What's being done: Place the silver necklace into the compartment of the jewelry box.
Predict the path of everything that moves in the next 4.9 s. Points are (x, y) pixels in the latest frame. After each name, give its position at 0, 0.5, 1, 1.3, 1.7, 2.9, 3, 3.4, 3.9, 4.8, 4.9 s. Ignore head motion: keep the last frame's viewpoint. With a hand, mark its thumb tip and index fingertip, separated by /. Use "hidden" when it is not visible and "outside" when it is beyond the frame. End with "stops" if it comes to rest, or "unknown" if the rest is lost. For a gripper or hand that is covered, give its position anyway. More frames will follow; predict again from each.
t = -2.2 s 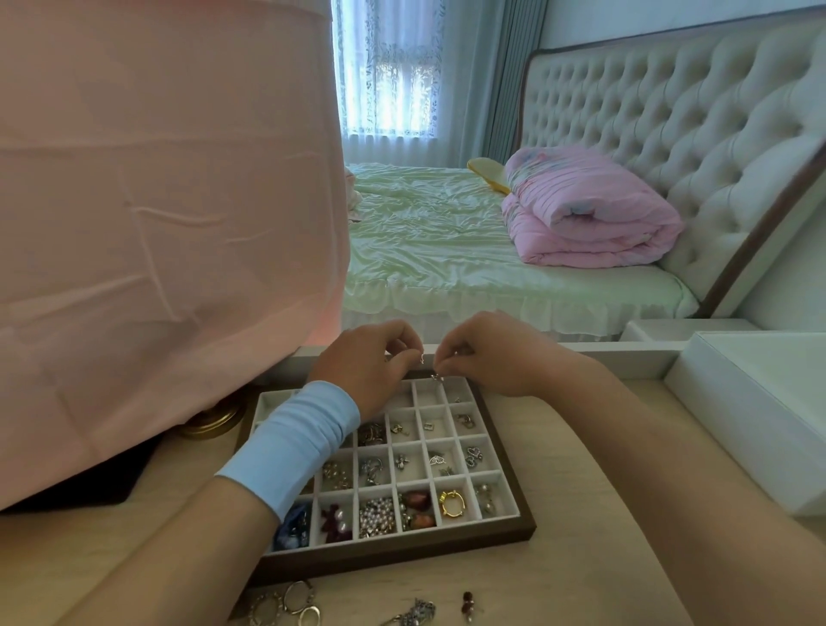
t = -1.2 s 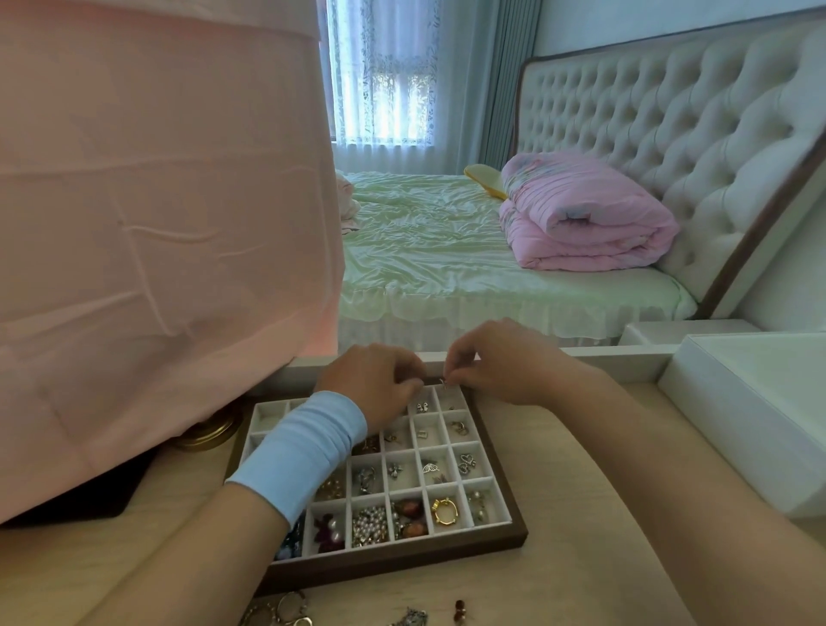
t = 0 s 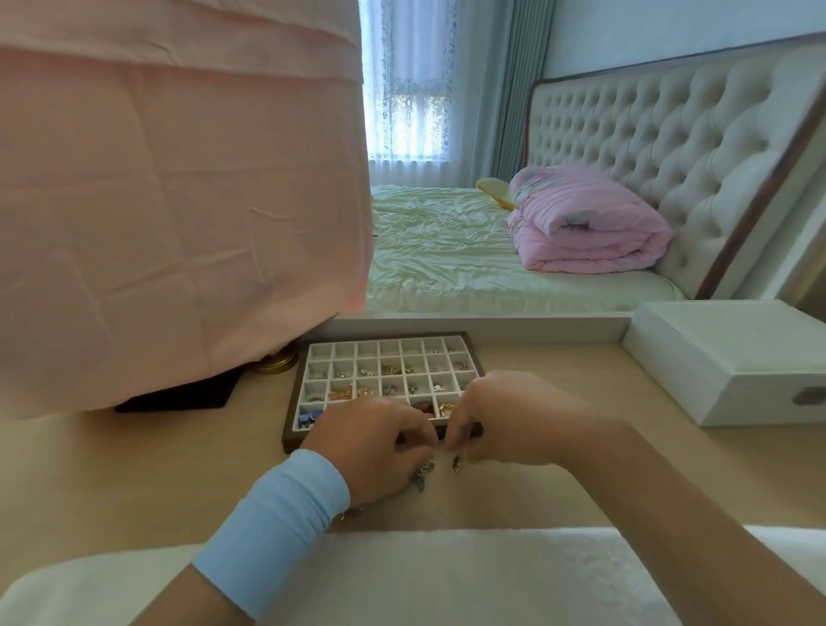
small silver earring: hidden (413, 469) (416, 458) (413, 438) (407, 432) (413, 293) (421, 300) (428, 344) hidden hidden hidden
left hand: (437, 441)/(445, 433) (407, 470)/(419, 458) (422, 464)/(424, 446) (411, 444)/(418, 426) (413, 438)/(406, 428) (415, 298)/(415, 292) (414, 303)/(418, 297) (413, 335)/(422, 321) (415, 344)/(425, 332) (419, 457)/(430, 448) (404, 461)/(418, 448)
right hand: (462, 453)/(443, 444) (408, 472)/(403, 461) (418, 448)/(421, 460) (415, 427)/(412, 452) (409, 440)/(408, 437) (415, 290)/(417, 295) (423, 296)/(423, 300) (429, 340)/(430, 346) (427, 345)/(425, 347) (459, 474)/(441, 469) (448, 472)/(436, 469)

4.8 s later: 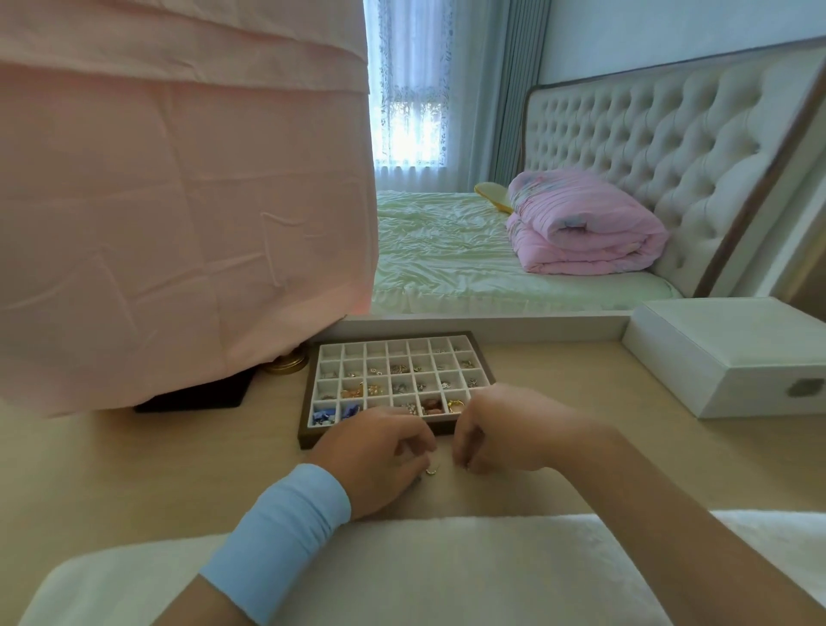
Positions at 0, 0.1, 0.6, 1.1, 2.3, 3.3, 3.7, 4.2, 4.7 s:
dark red bead earring: (458, 466) (458, 466) (353, 400) (347, 403) (395, 333) (444, 345) hidden hidden hidden
brown jewelry box with white compartments: (400, 385) (400, 385) (400, 385) (400, 385) (400, 385) (409, 402) (415, 395) stops
left hand: (431, 449)/(442, 440) (418, 452)/(431, 441) (350, 408)/(361, 384) (344, 404)/(346, 404) (348, 337)/(363, 328) (409, 365)/(421, 346) (420, 366)/(428, 352) (400, 401)/(404, 395) (395, 480)/(412, 457)
right hand: (469, 466)/(452, 461) (459, 464)/(447, 461) (353, 402)/(358, 401) (348, 407)/(347, 399) (395, 326)/(398, 330) (442, 339)/(444, 343) (431, 372)/(432, 375) (416, 407)/(414, 410) (423, 464)/(416, 463)

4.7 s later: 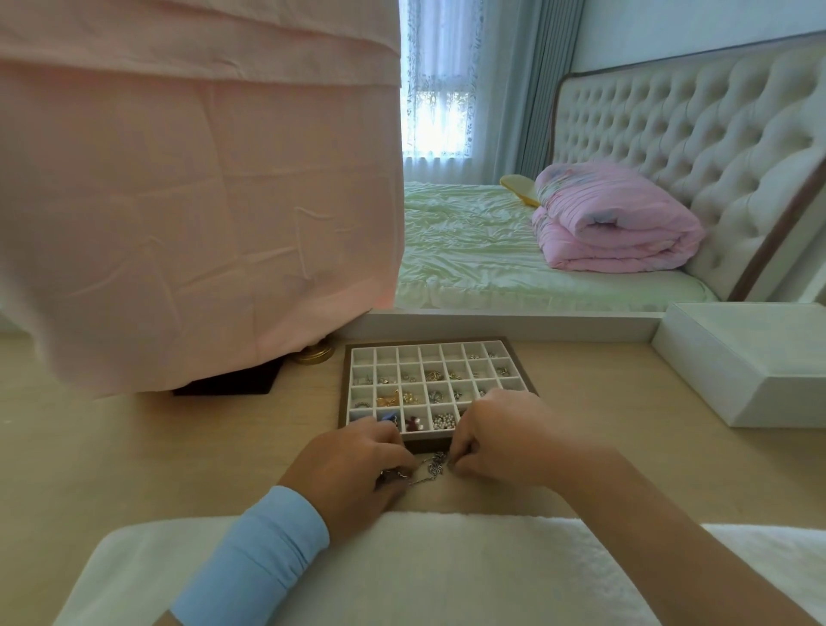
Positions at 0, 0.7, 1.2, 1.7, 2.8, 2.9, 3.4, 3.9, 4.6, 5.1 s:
thin open hoop earring: (450, 466) (450, 388) (509, 355) (509, 363) (507, 369) (507, 369) hidden hidden hidden hidden
small gold ring: (401, 467) (401, 467) (401, 467) (401, 467) (401, 467) (401, 467) (401, 467) (401, 466) (394, 434) (365, 345)
left hand: (419, 471)/(436, 450) (451, 392)/(451, 389) (490, 348)/(497, 347) (503, 366)/(512, 354) (486, 367)/(494, 351) (477, 371)/(484, 357) (392, 455)/(402, 448) (399, 472)/(407, 454) (394, 434)/(396, 438) (346, 369)/(348, 361)
right hand: (446, 457)/(439, 456) (451, 387)/(451, 402) (508, 352)/(507, 356) (509, 351)/(502, 356) (516, 350)/(495, 356) (518, 341)/(495, 346) (418, 445)/(395, 444) (401, 459)/(396, 460) (386, 443)/(392, 441) (362, 342)/(366, 347)

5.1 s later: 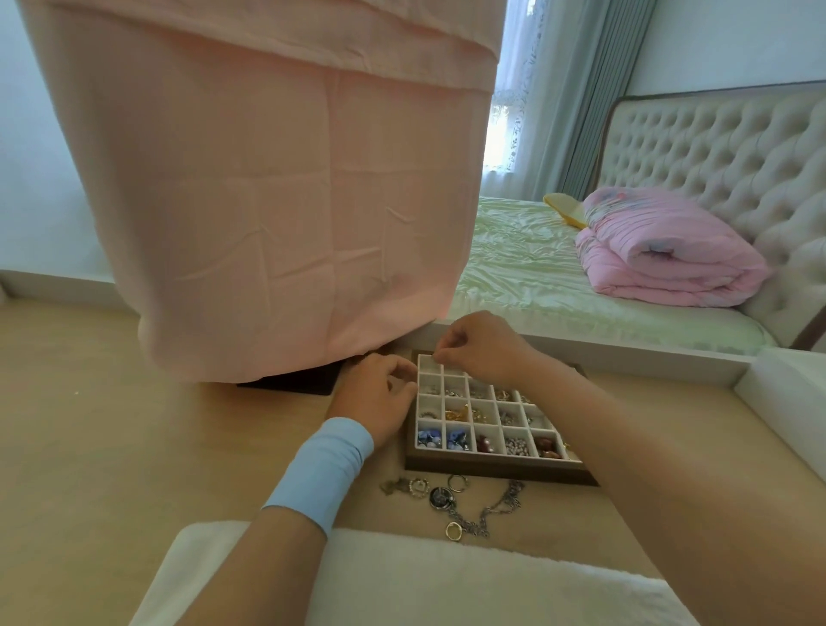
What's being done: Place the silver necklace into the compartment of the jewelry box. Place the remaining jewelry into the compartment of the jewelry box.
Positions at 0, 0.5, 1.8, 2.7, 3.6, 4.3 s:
gold ring: (454, 530) (454, 530) (446, 471) (439, 360) hidden hidden
left hand: (417, 381)/(419, 373) (418, 388)/(420, 372) (452, 482)/(451, 469) (435, 386)/(423, 360) (422, 391)/(423, 378) (417, 481)/(428, 466)
right hand: (433, 354)/(439, 360) (426, 357)/(432, 364) (445, 474)/(442, 471) (438, 351)/(434, 354) (428, 404)/(425, 410) (408, 473)/(416, 470)

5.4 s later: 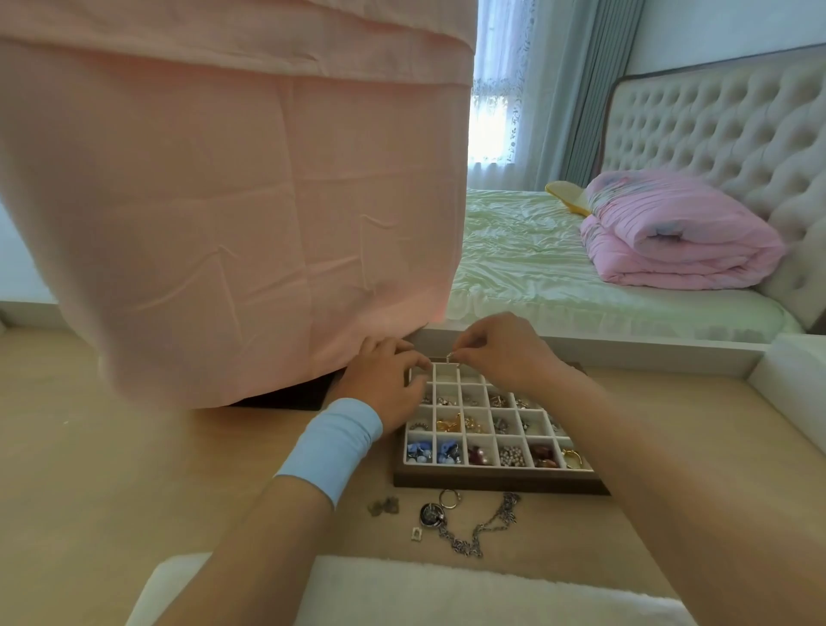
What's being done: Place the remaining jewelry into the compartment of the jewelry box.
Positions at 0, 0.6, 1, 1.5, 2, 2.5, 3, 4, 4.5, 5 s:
ornate silver ring: (450, 358) (443, 372) (445, 378) (445, 378) hidden hidden hidden hidden hidden hidden
thin silver ring: (449, 498) (449, 498) (449, 498) (449, 498) (441, 485) (432, 445) (470, 358) (472, 375) hidden hidden
left hand: (420, 372)/(432, 365) (421, 375)/(427, 369) (425, 380)/(428, 370) (432, 483)/(441, 479) (443, 496)/(452, 475) (439, 450)/(432, 445) (451, 347)/(463, 350) (465, 378)/(471, 366) (388, 445)/(388, 448) (388, 508)/(384, 510)
right hand: (453, 351)/(449, 354) (447, 362)/(458, 378) (452, 357)/(449, 370) (456, 488)/(442, 490) (448, 487)/(445, 493) (434, 446)/(432, 448) (474, 357)/(472, 357) (482, 366)/(468, 379) (413, 449)/(403, 452) (387, 497)/(383, 492)

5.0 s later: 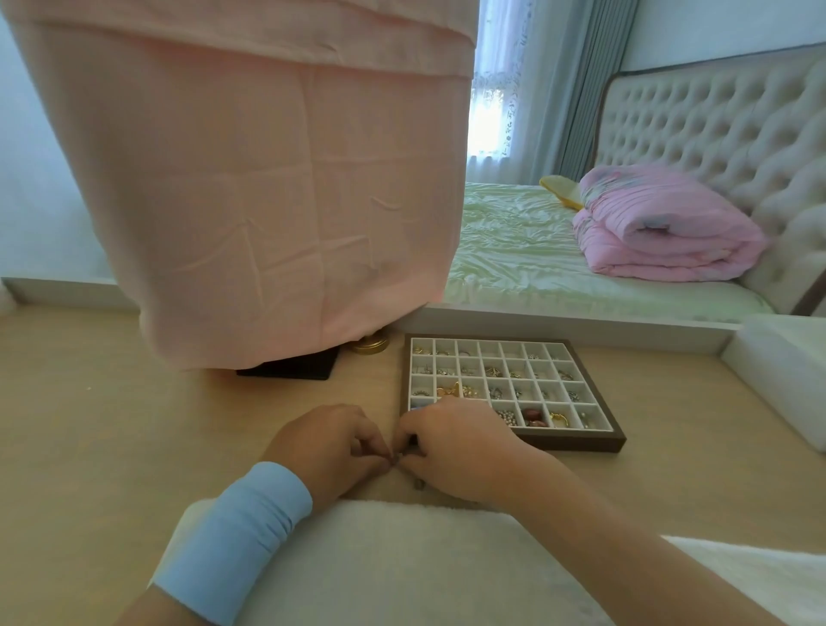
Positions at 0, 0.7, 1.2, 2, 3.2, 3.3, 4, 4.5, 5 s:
small bronze cluster earring: (394, 461) (422, 398) (483, 334) (483, 347) hidden hidden hidden hidden hidden
small bronze cluster earring: (388, 462) (388, 462) (388, 462) hidden (391, 460) (389, 457) (442, 355) (518, 324) (495, 348)
left hand: (395, 460)/(391, 462) (420, 399)/(428, 388) (481, 325)/(485, 330) (483, 361)/(478, 333) (395, 461)/(392, 453) (393, 461)/(388, 456) (438, 349)/(446, 347) (489, 329)/(501, 324) (489, 346)/(494, 340)
right hand: (394, 450)/(390, 448) (423, 394)/(422, 400) (484, 336)/(479, 330) (486, 339)/(486, 346) (389, 442)/(391, 443) (387, 443)/(388, 443) (441, 358)/(436, 344) (519, 320)/(518, 321) (494, 344)/(497, 344)

